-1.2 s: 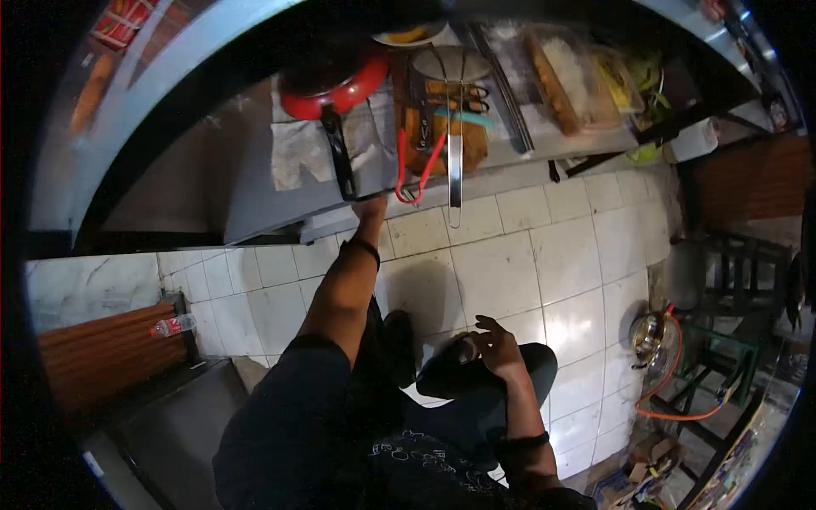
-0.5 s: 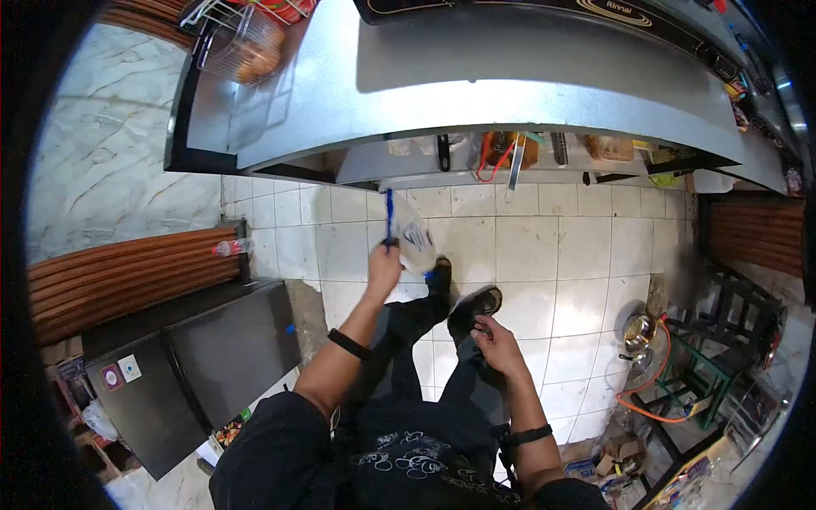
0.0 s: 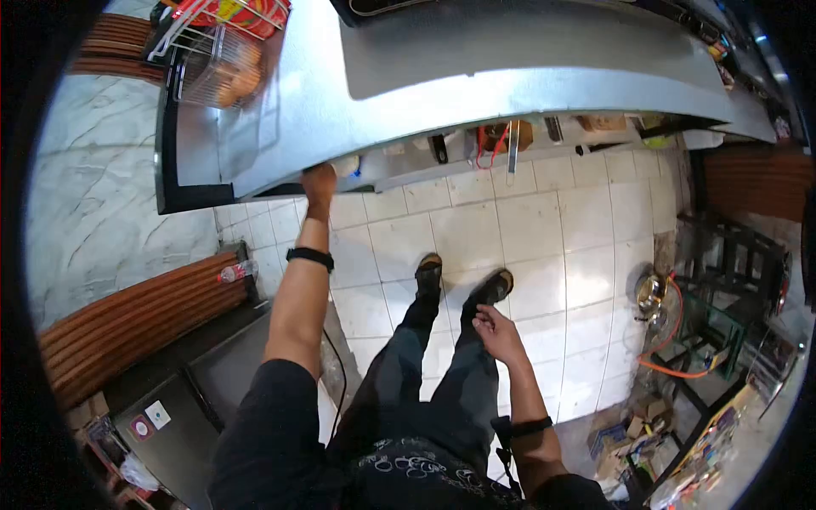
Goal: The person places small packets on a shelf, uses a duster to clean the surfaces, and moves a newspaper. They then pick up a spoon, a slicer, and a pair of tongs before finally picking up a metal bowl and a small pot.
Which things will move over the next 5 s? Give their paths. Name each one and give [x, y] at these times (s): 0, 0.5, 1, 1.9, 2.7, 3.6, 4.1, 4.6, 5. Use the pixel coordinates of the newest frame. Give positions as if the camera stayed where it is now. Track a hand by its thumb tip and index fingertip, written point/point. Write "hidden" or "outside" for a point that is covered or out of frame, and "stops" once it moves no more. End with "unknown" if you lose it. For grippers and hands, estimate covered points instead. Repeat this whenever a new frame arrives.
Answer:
white and blue flour bag: [344, 166] [324, 170] [322, 157] stops
left hand: [331, 179]/[322, 168] [308, 160]/[295, 144] [432, 244]/[435, 235] [468, 155]/[464, 152] [488, 131]/[490, 132] [583, 319]/[585, 331] [717, 415]/[724, 359] [636, 471]/[672, 448] [507, 440]/[504, 416]
right hand: [476, 322]/[481, 309] [454, 320]/[461, 306] [460, 317]/[467, 305] [503, 285]/[509, 267] [501, 289]/[504, 273] [604, 347]/[627, 304] [630, 352]/[643, 322] [667, 431]/[639, 427] [588, 482]/[583, 470]

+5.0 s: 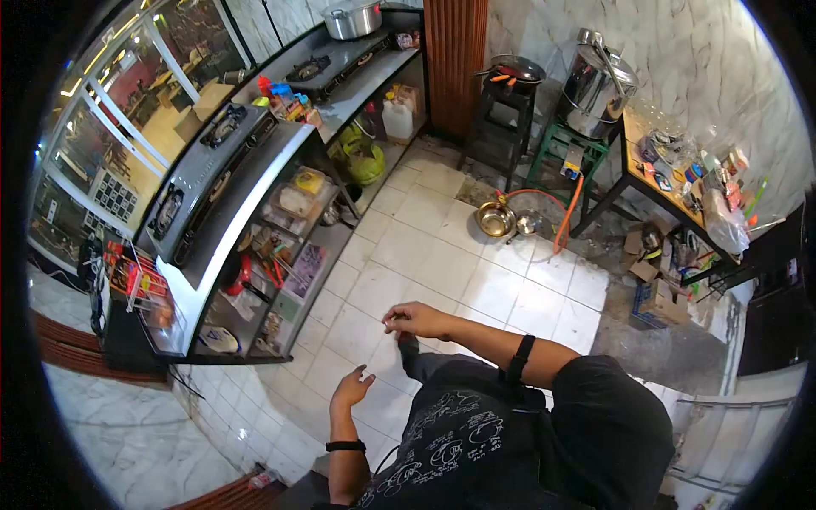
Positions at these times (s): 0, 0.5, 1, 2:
left hand: [374, 377]/[363, 367] [427, 385]/[415, 377] [497, 274]/[493, 273] [481, 239]/[479, 240]
right hand: [388, 324]/[385, 325] [471, 347]/[466, 335] [528, 243]/[527, 247] [510, 244]/[510, 242]

